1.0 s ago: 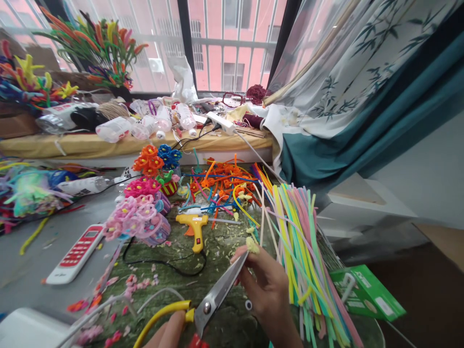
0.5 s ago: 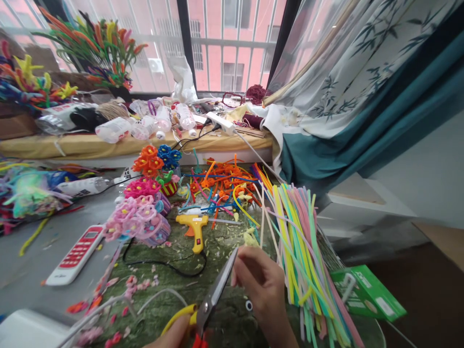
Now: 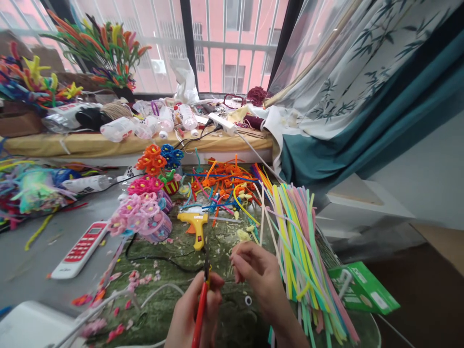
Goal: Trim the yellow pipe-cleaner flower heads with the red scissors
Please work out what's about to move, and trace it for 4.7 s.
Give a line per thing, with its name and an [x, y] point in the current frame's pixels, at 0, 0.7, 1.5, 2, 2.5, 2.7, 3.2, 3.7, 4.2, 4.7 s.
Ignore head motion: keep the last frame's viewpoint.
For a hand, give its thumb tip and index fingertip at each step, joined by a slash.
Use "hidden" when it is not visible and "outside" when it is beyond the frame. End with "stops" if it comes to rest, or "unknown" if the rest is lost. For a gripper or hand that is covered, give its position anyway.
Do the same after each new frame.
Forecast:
red and yellow scissors: [207, 272] [207, 280] [196, 299] [193, 288] [198, 246] [198, 246] [202, 243] stops
pale yellow pipe-cleaner flower: [242, 238] [246, 246] [252, 227] hidden hidden hidden hidden hidden hidden hidden
pale yellow pipe-cleaner flower: hidden hidden hidden [250, 214] [237, 246] [233, 248] [219, 256] [214, 252] [214, 261] [213, 263]
left hand: [214, 286]/[224, 289] [232, 285]/[229, 300] [213, 310]/[212, 324] [213, 302]/[210, 314] [223, 244]/[222, 253] [223, 244]/[220, 252] [209, 251]/[200, 269] [206, 250]/[200, 264] [207, 253]/[203, 265] [213, 249]/[207, 261]
right hand: [233, 257]/[233, 264] [242, 249]/[238, 258] [251, 235]/[254, 232] [246, 217]/[247, 218] [224, 250]/[225, 244] [225, 254]/[227, 243] [242, 243]/[237, 241] [223, 255]/[215, 250] [229, 250]/[222, 241] [229, 248]/[223, 240]

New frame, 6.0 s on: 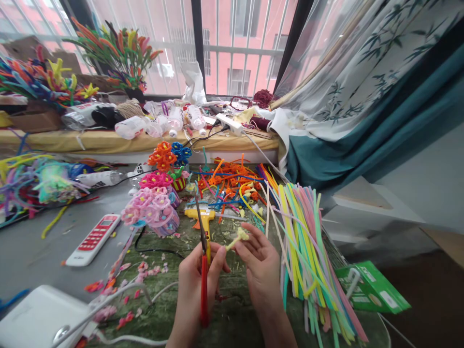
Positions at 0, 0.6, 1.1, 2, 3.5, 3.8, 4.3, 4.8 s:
red and yellow scissors: [204, 247] [202, 248] [211, 250] [215, 254] [219, 276] [220, 277] stops
pale yellow pipe-cleaner flower: [240, 236] [247, 236] [241, 237] [235, 238] [256, 218] stops
left hand: [228, 248]/[225, 259] [223, 247]/[215, 265] [233, 252]/[226, 262] [234, 252]/[228, 265] [222, 291]/[213, 299] [224, 294]/[213, 301] [225, 295]/[216, 304] [227, 297]/[214, 305]
right hand: [234, 243]/[244, 227] [244, 242]/[255, 223] [239, 244]/[249, 225] [230, 253]/[232, 254] [252, 234]/[249, 240] stops

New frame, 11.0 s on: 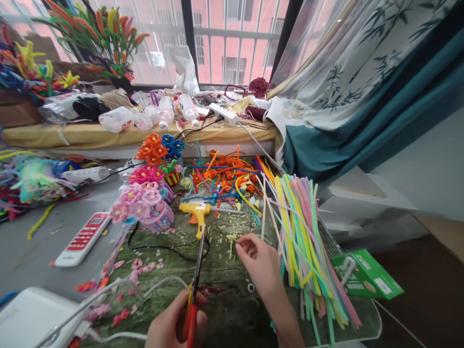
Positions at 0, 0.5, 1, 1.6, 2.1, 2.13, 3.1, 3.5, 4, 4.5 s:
red and yellow scissors: hidden hidden hidden [207, 256] [206, 256] [206, 256] [214, 265] [209, 264] [206, 259] [201, 249]
pale yellow pipe-cleaner flower: [231, 240] [230, 232] [234, 235] [236, 244] [229, 237] [229, 237] [239, 252] [238, 249] [234, 245] [223, 234]
right hand: [238, 245]/[238, 248] [231, 241]/[231, 246] [231, 242]/[235, 249] [224, 257]/[231, 255] [234, 239]/[225, 227] [240, 234]/[228, 222] [235, 238]/[231, 248] [241, 228]/[242, 238] [237, 231]/[226, 244] [234, 238]/[233, 252]

